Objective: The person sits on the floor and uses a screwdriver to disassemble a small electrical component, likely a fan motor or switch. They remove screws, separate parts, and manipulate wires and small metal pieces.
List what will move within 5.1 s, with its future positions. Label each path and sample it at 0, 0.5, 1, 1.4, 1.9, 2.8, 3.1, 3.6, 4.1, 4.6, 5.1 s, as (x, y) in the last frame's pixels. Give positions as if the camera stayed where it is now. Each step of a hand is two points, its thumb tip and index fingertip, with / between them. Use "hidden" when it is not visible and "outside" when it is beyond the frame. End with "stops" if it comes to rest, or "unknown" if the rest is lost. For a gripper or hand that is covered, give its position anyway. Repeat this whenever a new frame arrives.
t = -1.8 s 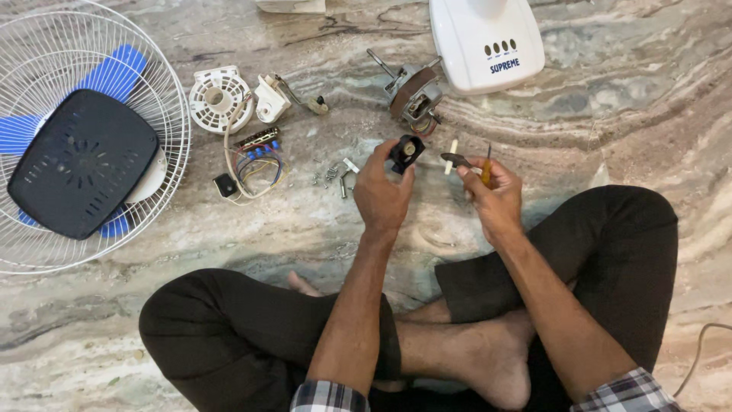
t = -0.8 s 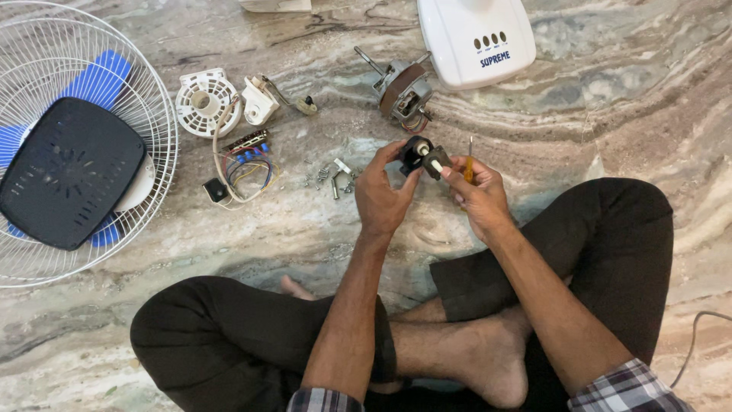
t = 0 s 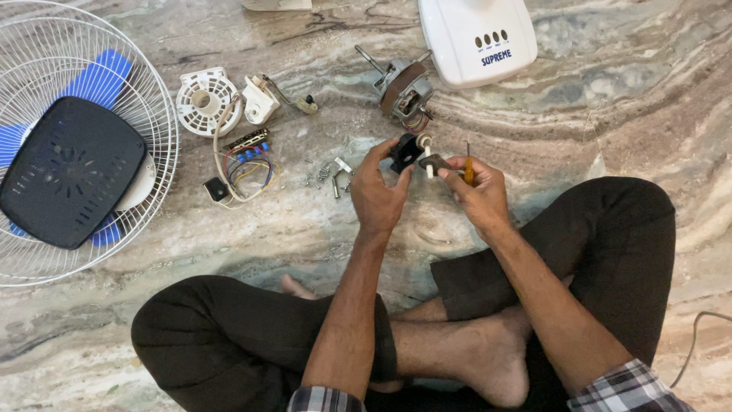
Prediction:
yellow-handled screwdriver: (469, 168) (465, 172) (462, 175) (459, 176) (463, 179) (473, 176) (472, 177) (465, 161) (457, 157) stops
black cover plate with white shaft: (432, 164) (428, 171) (427, 176) (428, 176) (428, 169) (437, 160) (434, 163) (399, 151) (399, 148) (403, 150) (396, 149)
small cream plastic gear: (424, 141) (423, 146) (421, 152) (421, 152) (421, 153) (434, 141) (432, 144) (401, 137) (412, 141) (416, 147) (402, 149)
left hand: (414, 168)/(394, 139) (404, 165)/(394, 139) (398, 161)/(405, 143) (402, 165)/(408, 146) (402, 164)/(398, 138) (410, 166)/(394, 143) (440, 179)/(423, 152) (406, 165)/(389, 140) (402, 162)/(388, 136) (410, 166)/(396, 136) (401, 163)/(391, 136)
right hand: (442, 173)/(443, 168) (439, 178)/(438, 171) (445, 180)/(442, 170) (444, 180)/(442, 169) (440, 173)/(445, 166) (454, 168)/(455, 158) (450, 169)/(453, 160) (444, 169)/(459, 132) (461, 166)/(464, 152) (454, 169)/(455, 157) (456, 167)/(457, 155)

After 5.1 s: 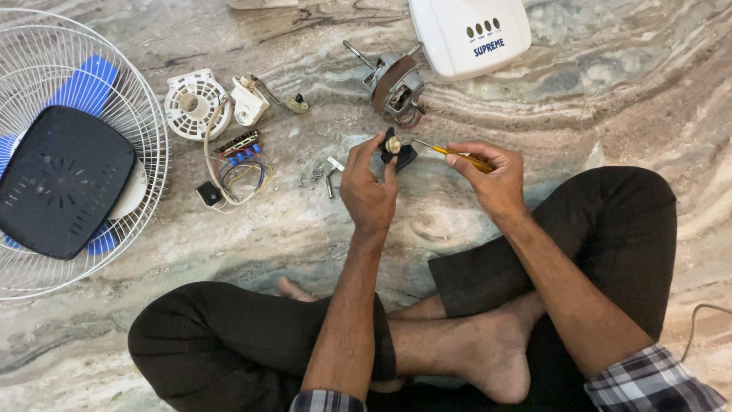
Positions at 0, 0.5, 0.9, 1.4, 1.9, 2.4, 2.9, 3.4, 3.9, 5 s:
yellow-handled screwdriver: (453, 154) (453, 155) (445, 163) (446, 160) (438, 168) (446, 165) stops
black cover plate with white shaft: (388, 145) (391, 147) (390, 153) (392, 155) (389, 152) (395, 156) stops
left hand: (394, 159)/(382, 131) (399, 163)/(385, 136) (402, 163)/(385, 138) (404, 163)/(386, 141) (402, 160)/(384, 136) (407, 166)/(389, 143) (407, 162)/(385, 141) (408, 163)/(387, 142) (403, 163)/(384, 142) (407, 166)/(392, 143)
right hand: (451, 161)/(452, 149) (451, 158)/(451, 149) (445, 163)/(444, 151) (442, 164)/(442, 153) (434, 172)/(433, 158) (438, 169)/(438, 154) (445, 163)/(445, 149) (441, 167)/(441, 152) stops

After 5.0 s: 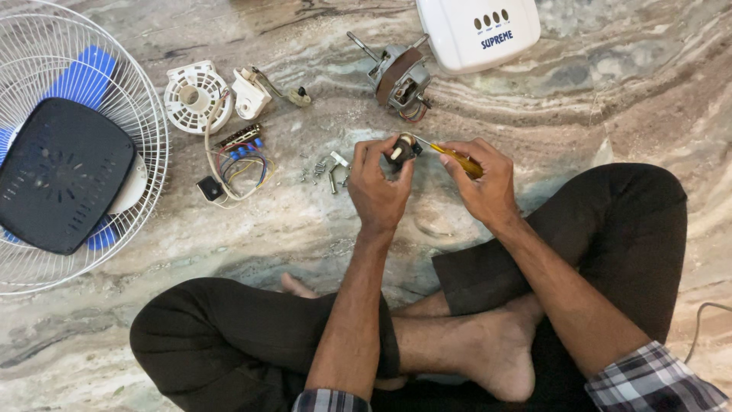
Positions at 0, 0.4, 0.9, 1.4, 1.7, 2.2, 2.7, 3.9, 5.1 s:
yellow-handled screwdriver: (451, 156) (451, 152) (452, 153) (456, 150) (452, 153) (455, 150) (462, 140) (472, 132) (460, 139)
black plastic gearbox housing: (409, 150) (409, 150) (409, 150) (409, 150) (409, 150) (409, 150) (409, 150) (401, 151) (395, 141)
black cover plate with white shaft: (399, 151) (401, 152) (399, 151) (397, 145) (397, 146) (398, 144) (428, 156) (443, 129) (428, 137)
small cream plastic gear: (407, 140) (410, 141) (409, 137) (405, 139) (402, 140) (402, 139) (431, 148) (436, 122) (417, 134)
left hand: (410, 160)/(395, 136) (415, 161)/(398, 137) (414, 159)/(397, 133) (410, 156)/(388, 131) (410, 156)/(388, 133) (411, 157)/(388, 132) (438, 168)/(419, 136) (400, 169)/(378, 130) (387, 162)/(370, 127)
right hand: (444, 161)/(443, 145) (444, 157)/(445, 144) (444, 157)/(444, 143) (448, 152)/(452, 139) (446, 156)/(449, 142) (454, 151)/(453, 144) (452, 146)/(451, 161) (454, 136)/(465, 148) (439, 149)/(442, 152)

